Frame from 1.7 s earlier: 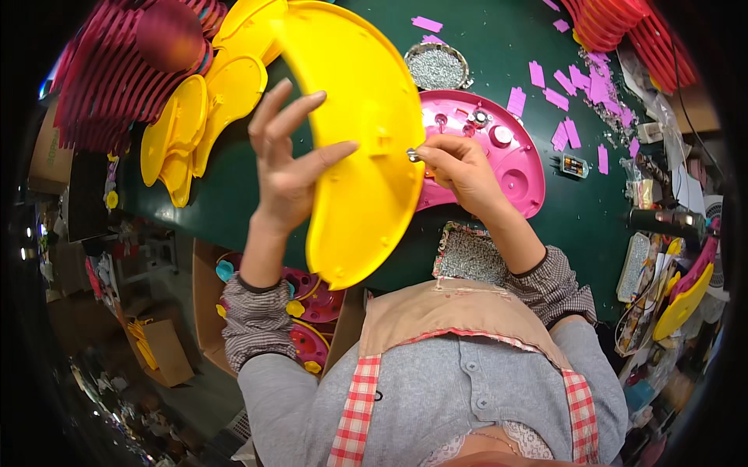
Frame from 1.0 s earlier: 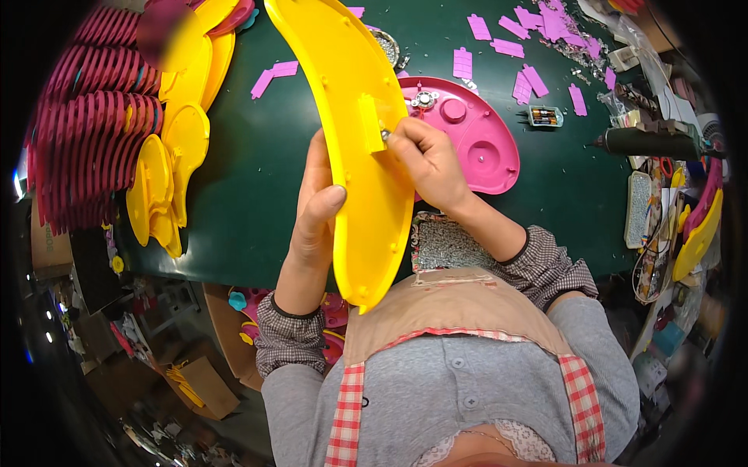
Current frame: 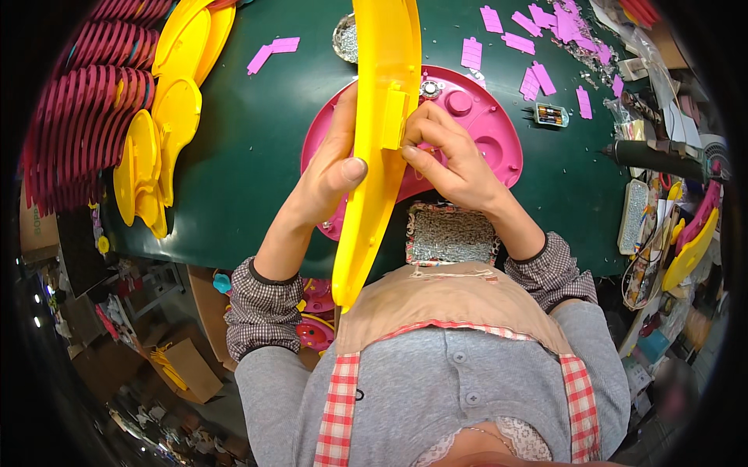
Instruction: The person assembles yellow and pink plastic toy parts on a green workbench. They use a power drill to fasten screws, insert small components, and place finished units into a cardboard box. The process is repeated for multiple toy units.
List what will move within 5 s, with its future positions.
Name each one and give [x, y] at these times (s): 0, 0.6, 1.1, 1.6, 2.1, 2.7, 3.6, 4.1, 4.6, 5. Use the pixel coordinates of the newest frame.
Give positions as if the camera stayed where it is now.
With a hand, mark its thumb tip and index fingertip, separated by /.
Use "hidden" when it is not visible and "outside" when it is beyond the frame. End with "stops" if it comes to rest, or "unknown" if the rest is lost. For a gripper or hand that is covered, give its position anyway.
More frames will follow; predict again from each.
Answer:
yellow crescent toy cover: [383, 128] [300, 142] [268, 160] [293, 152] [285, 151] [304, 161] [354, 174] [330, 124] [318, 128] [384, 88]
wired metal battery contact: hidden hidden [343, 221] [344, 134] [346, 142] [340, 138] hidden hidden hidden hidden
metal battery contact plate: hidden hidden hidden hidden hidden hidden [490, 67] [406, 134] [403, 131] hidden
left hand: [356, 157]/[376, 86] [273, 93]/[316, 73] [230, 146]/[278, 91] [284, 204]/[300, 125] [280, 198]/[301, 119] [263, 161]/[295, 126] [293, 204]/[301, 180] [381, 191]/[382, 158] [388, 185]/[392, 154] [379, 101]/[388, 87]
right hand: [405, 154]/[414, 152] [383, 148]/[359, 98] [367, 221]/[360, 218] [356, 135]/[357, 130] [359, 146]/[356, 141] [369, 156]/[359, 130] [488, 69]/[490, 64] [410, 125]/[404, 121] [437, 157]/[412, 135] [547, 126]/[551, 113]

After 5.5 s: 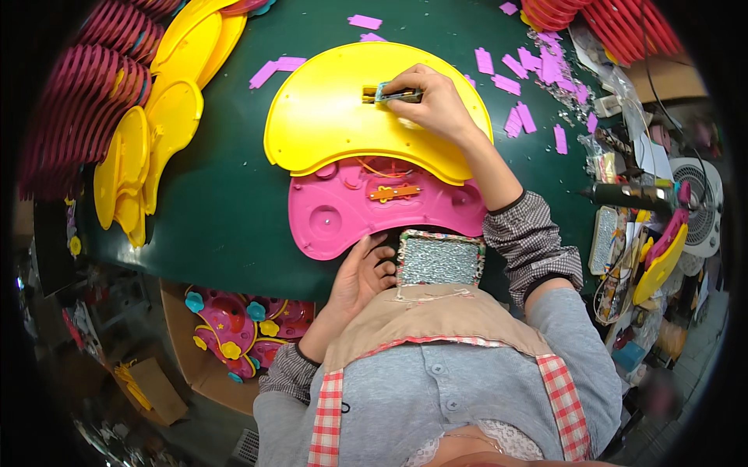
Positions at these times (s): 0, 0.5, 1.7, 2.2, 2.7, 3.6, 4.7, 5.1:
yellow crescent toy cover: [374, 111] [374, 111] [399, 174] [406, 162] [409, 164] [402, 161] [412, 160] [410, 166]
small battery pack: [399, 93] [382, 90] [504, 134] stops
purple battery door: [526, 118] [526, 118] [526, 118] [526, 118] [524, 113] [437, 153] [412, 160] [412, 160]
left hand: [359, 237]/[384, 240] [369, 221]/[381, 220] [313, 201]/[269, 180] [325, 144]/[292, 131] [355, 98]/[331, 110] [375, 191]/[343, 145] [501, 162]/[503, 149] [520, 193]/[492, 184]
right hand: [392, 103]/[388, 89] [376, 101]/[369, 89] [479, 185]/[496, 165] [474, 175]/[486, 160] [518, 117]/[533, 112] [451, 151]/[447, 142] [491, 196]/[509, 192] [479, 214]/[470, 226]

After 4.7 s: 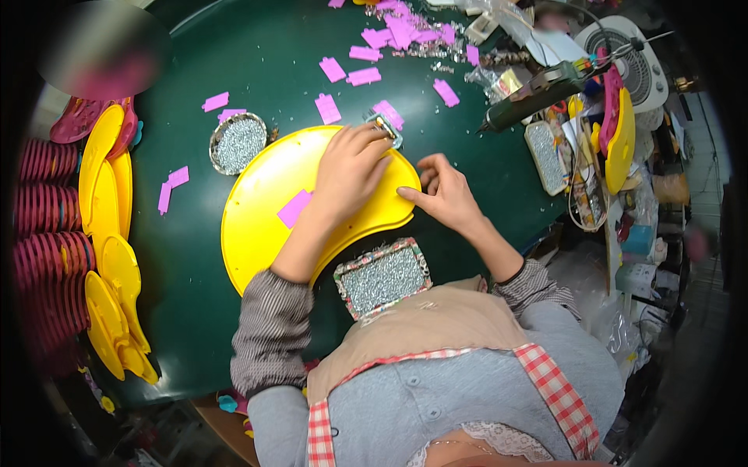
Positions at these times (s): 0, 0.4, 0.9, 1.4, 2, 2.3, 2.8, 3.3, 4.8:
dark electric screwdriver: [534, 96] [534, 96] [534, 96] [517, 177] [410, 262] [397, 268] [413, 253] [384, 175] [437, 270]
left hand: [389, 157]/[386, 144] [432, 170]/[401, 177] [380, 297]/[379, 281] [390, 291]/[393, 279] [364, 271]/[360, 263] [358, 265]/[350, 262] [358, 256]/[348, 254] [352, 250]/[345, 248] [366, 255]/[355, 250]
right hand: [401, 192]/[420, 175] [400, 213]/[401, 227] [535, 126]/[559, 103] [474, 206]/[479, 142] [406, 277]/[412, 227] [384, 273]/[389, 226] [390, 252]/[400, 195] [327, 187]/[332, 147] [394, 260]/[410, 209]

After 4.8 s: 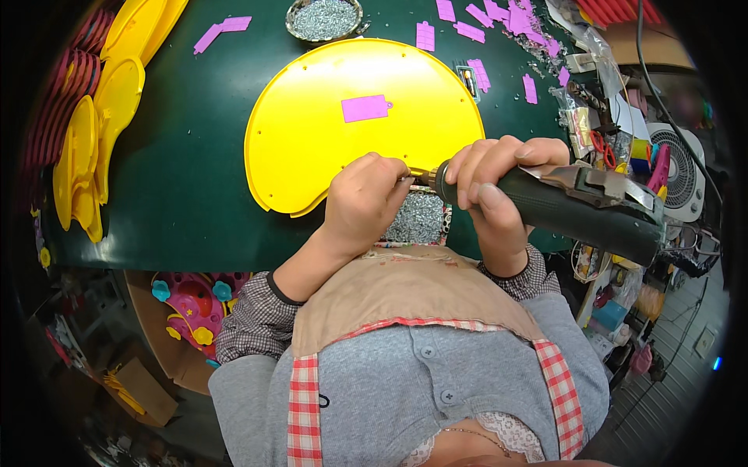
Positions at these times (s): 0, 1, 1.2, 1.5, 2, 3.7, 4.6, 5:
dark electric screwdriver: [555, 204] [465, 187] [433, 151] [459, 172] [356, 241] [319, 60] [454, 86] [433, 112]
left hand: [402, 181]/[399, 169] [342, 197]/[334, 189] [343, 190]/[336, 185] [350, 198]/[339, 194] [314, 212]/[298, 209] [384, 228]/[375, 208] [312, 151]/[324, 150] [305, 142]/[326, 137]
right hand: [474, 186]/[523, 144] [365, 179]/[393, 136] [349, 160]/[363, 129] [385, 188]/[410, 118] [298, 242]/[288, 189] [246, 114]/[232, 72] [393, 102]/[431, 14] [379, 125]/[404, 34]

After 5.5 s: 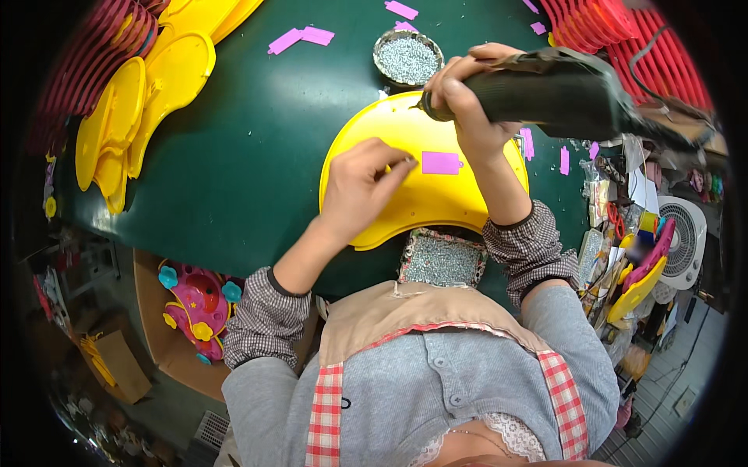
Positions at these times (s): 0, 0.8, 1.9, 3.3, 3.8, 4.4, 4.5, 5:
dark electric screwdriver: [532, 93] [591, 121] [605, 157] [599, 204] [609, 287] [607, 298] [607, 294] [602, 287]
left hand: [410, 170]/[408, 165] [461, 123]/[457, 118] [478, 136]/[474, 131] [429, 268]/[435, 259] [486, 248]/[496, 241] [500, 251]/[510, 242] [502, 250]/[512, 239] [509, 210]/[517, 188]
right hand: [440, 87]/[467, 55] [527, 96]/[555, 71] [550, 122]/[576, 102] [561, 173]/[583, 163] [576, 273]/[604, 254] [575, 276]/[605, 266] [577, 272]/[606, 262] [563, 255]/[593, 249]

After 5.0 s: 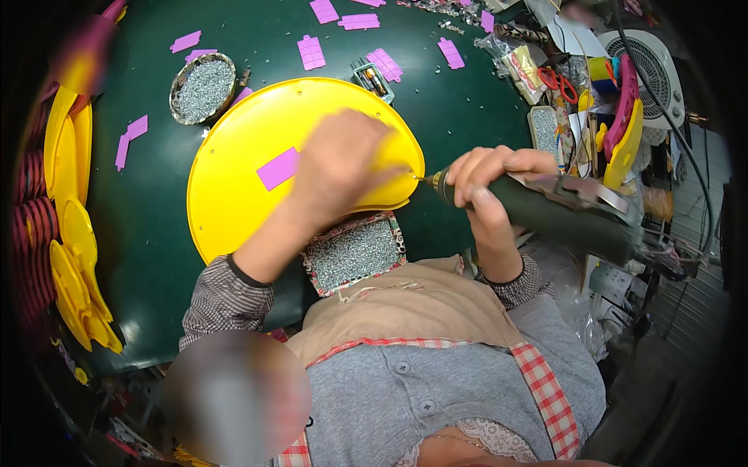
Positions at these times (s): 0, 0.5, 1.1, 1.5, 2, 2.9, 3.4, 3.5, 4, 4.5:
yellow crescent toy cover: [298, 167] [293, 174] [194, 375] hidden hidden hidden hidden hidden hidden hidden
pink wired toy shell: hidden hidden [206, 371] [223, 379] stops
purple battery door: [278, 169] [267, 209] hidden hidden hidden hidden hidden hidden hidden hidden
dark electric screwdriver: [543, 210] [543, 133] [548, 117] [553, 99] stops
pink wired toy shell: [76, 74] [76, 74] [76, 74] [76, 74] [76, 74] [86, 64] outside outside outside [314, 14]
pile of yellow crescent covers: [68, 146] [68, 146] [68, 146] [68, 146] [68, 146] [68, 146] [97, 103] [106, 90] outside [179, 2]
left hand: [385, 158]/[373, 132] [254, 124]/[204, 126] [209, 393]/[199, 397] [206, 363]/[198, 365] unknown
right hand: [466, 188]/[509, 157] [504, 121]/[524, 99] [466, 81]/[506, 65] [364, 83]/[366, 49] [297, 85]/[288, 74] [128, 46]/[135, 30] outside [258, 11]/outside [355, 17]/[342, 10] [382, 3]/outside

